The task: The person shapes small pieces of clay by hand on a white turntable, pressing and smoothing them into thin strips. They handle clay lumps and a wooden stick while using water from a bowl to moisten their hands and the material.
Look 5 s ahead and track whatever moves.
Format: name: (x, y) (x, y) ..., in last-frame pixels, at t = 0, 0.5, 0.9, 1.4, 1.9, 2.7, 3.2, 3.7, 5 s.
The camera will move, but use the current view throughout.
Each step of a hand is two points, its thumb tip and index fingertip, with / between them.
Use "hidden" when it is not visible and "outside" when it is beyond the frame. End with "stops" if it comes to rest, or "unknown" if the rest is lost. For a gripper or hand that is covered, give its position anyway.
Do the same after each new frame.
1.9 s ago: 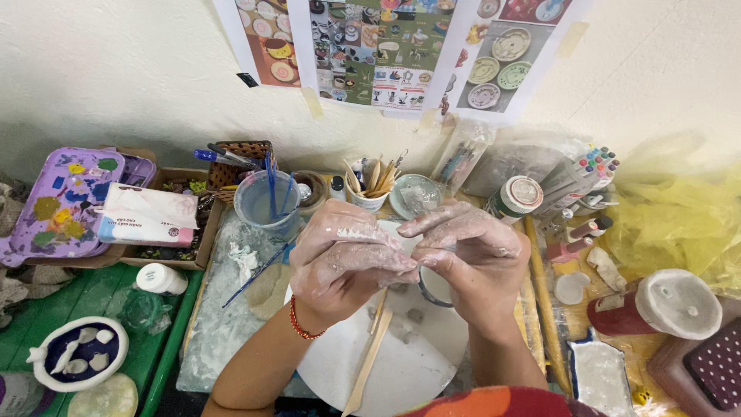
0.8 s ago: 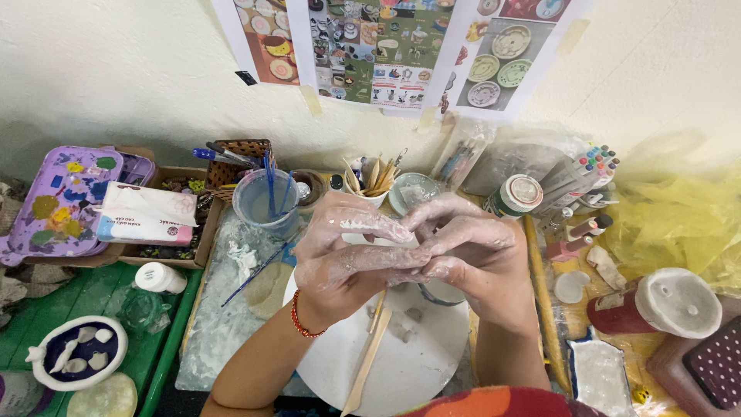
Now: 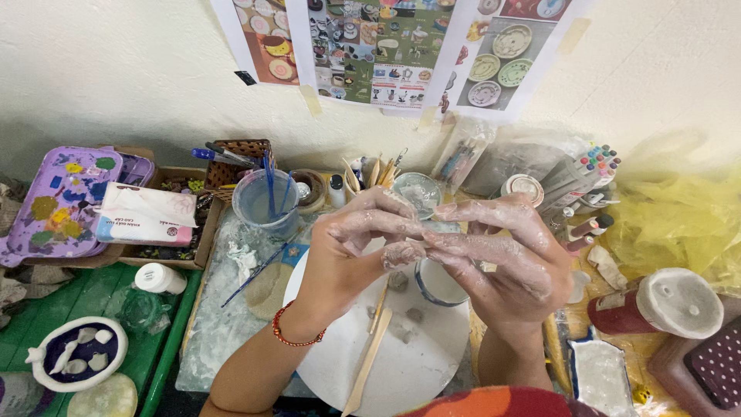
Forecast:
small grey clay ball: (424, 243) (429, 248) (431, 247) (426, 243) (418, 239) (416, 261) (415, 273) (418, 271) (424, 261)
left hand: (414, 256)/(419, 235) (415, 255)/(424, 243) (414, 254)/(426, 243) (415, 253)/(419, 229) (403, 251)/(409, 238) (414, 276)/(399, 238) (414, 284)/(410, 254) (412, 283)/(412, 253) (411, 258)/(418, 250)
right hand: (426, 250)/(446, 235) (430, 255)/(450, 229) (429, 258)/(449, 233) (420, 248)/(440, 228) (421, 252)/(433, 221) (430, 266)/(430, 250) (426, 286)/(426, 264) (427, 286)/(430, 257) (426, 280)/(438, 242)

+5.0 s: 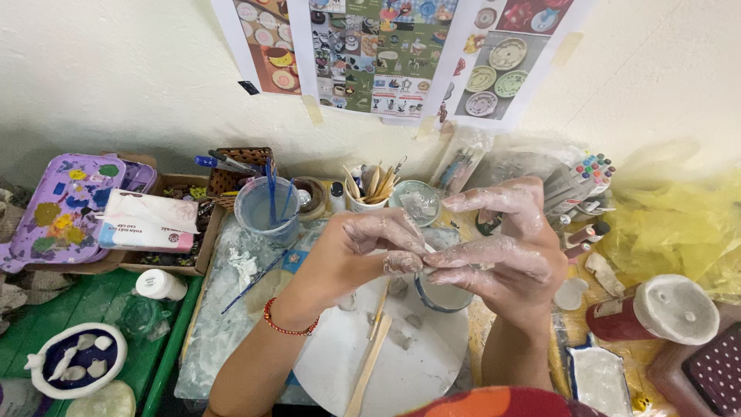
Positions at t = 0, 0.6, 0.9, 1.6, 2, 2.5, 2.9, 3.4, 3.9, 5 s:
small grey clay ball: (426, 268) (424, 262) (424, 260) (434, 263) (433, 261) (439, 277) (444, 291) (451, 309) (456, 313) (480, 305)
left hand: (413, 264)/(420, 256) (413, 268)/(424, 252) (415, 263)/(422, 255) (416, 271)/(423, 255) (413, 268)/(426, 251) (402, 239)/(422, 229) (408, 240)/(428, 234) (440, 317)/(451, 281) (443, 318)/(450, 284) (445, 307)/(459, 280)
right hand: (428, 286)/(440, 248) (427, 277)/(439, 250) (429, 277)/(444, 246) (433, 279)/(448, 243) (436, 276)/(449, 245) (467, 271)/(474, 253) (513, 293)/(483, 281) (478, 332)/(476, 306) (466, 336)/(465, 300) (486, 317)/(498, 294)

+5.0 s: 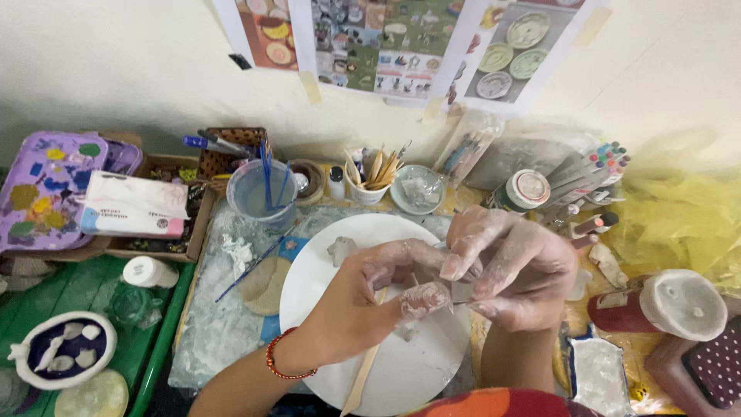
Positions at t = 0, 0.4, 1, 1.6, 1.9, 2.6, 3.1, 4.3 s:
small grey clay ball: (472, 300) (465, 347) (458, 388) (452, 384) (448, 384) (422, 372) stops
left hand: (436, 300)/(451, 270) (426, 372)/(424, 327) (423, 377)/(416, 347) (420, 394)/(414, 365) (417, 399)/(412, 366) (415, 400)/(408, 347) (417, 399)/(409, 349) (416, 391)/(405, 351)
right hand: (479, 312)/(491, 289) (505, 372)/(492, 336) (461, 395)/(471, 377) (451, 386)/(467, 375) (444, 386)/(456, 373) (428, 382)/(440, 359) stops

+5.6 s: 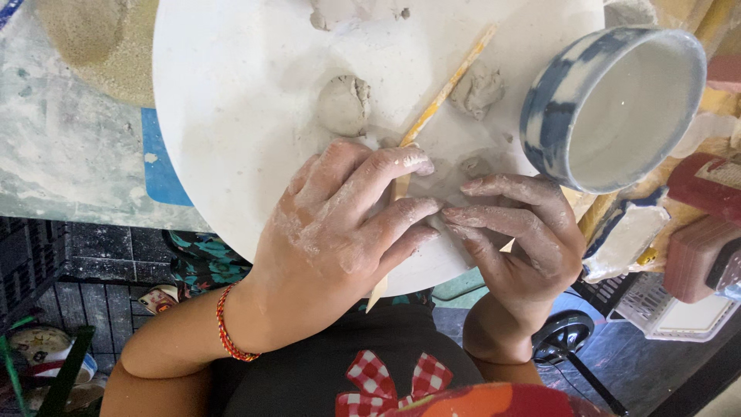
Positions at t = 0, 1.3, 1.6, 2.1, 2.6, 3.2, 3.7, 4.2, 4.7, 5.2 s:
tiny grey clay piece: (391, 147) (391, 147) (391, 147) (391, 157) (391, 167) (450, 283) (448, 292) (443, 290) (430, 256) (425, 232)
left hand: (423, 241)/(423, 203) (426, 241)/(417, 194) (391, 215)/(408, 178) (352, 188)/(394, 121) (373, 181)/(373, 153) (427, 290)/(429, 259) (427, 305)/(424, 275) (416, 297)/(425, 275) (409, 278)/(417, 252) (396, 245)/(411, 221)
right hand: (442, 222)/(467, 207) (494, 215)/(501, 204) (520, 207)/(524, 201) (513, 205)/(518, 198) (510, 206)/(514, 201) (437, 283)/(479, 250) (437, 298)/(458, 283) (429, 267)/(457, 270) (481, 221)/(532, 231) (449, 194)/(469, 181)

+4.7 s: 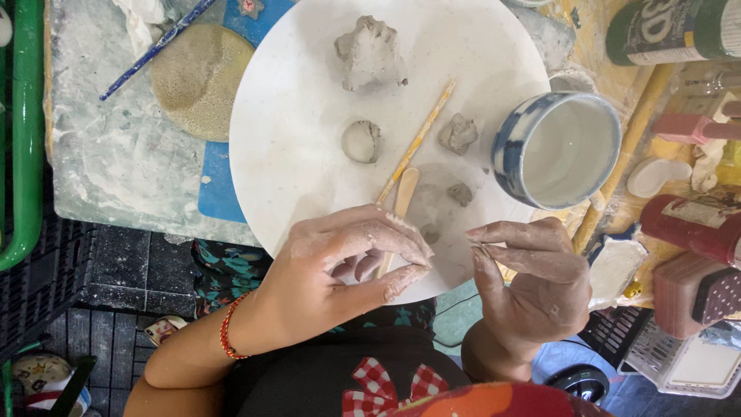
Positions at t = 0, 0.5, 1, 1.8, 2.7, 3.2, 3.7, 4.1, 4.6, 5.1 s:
tiny grey clay piece: (428, 263) (425, 244) (430, 258) (448, 223) (450, 195) (449, 193) (624, 231) hidden hidden hidden
left hand: (412, 281)/(418, 259) (402, 255)/(413, 234) (418, 268)/(418, 242) (420, 264)/(440, 224) (420, 241)/(445, 194) (418, 239)/(442, 194) (525, 270)/(590, 229) unknown
right hand: (471, 241)/(511, 247) (444, 218)/(459, 206) (448, 205)/(463, 190) (512, 237)/(501, 249) (567, 163)/(571, 140) (577, 150)/(593, 138) (633, 208)/outside unknown

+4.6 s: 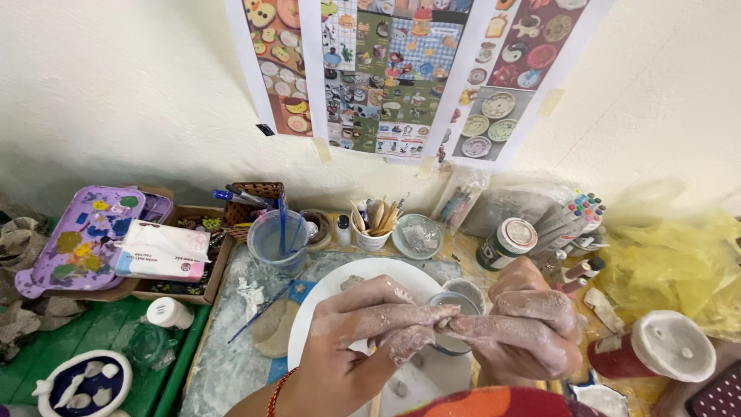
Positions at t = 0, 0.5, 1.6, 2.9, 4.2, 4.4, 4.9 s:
tiny grey clay piece: (446, 316) (433, 307) (434, 304) (454, 258) (439, 237) (434, 248) (433, 251)
left hand: (423, 338)/(441, 308) (414, 325)/(426, 314) (419, 308)/(428, 296) (424, 286)/(448, 266) (423, 263)/(440, 230) (420, 260)/(434, 255) (418, 253)/(433, 250)
right hand: (439, 329)/(467, 320) (440, 328)/(447, 314) (455, 335)/(454, 298) (512, 292)/(513, 278) (452, 252)/(465, 248) (444, 253)/(456, 256) (439, 256)/(461, 250)

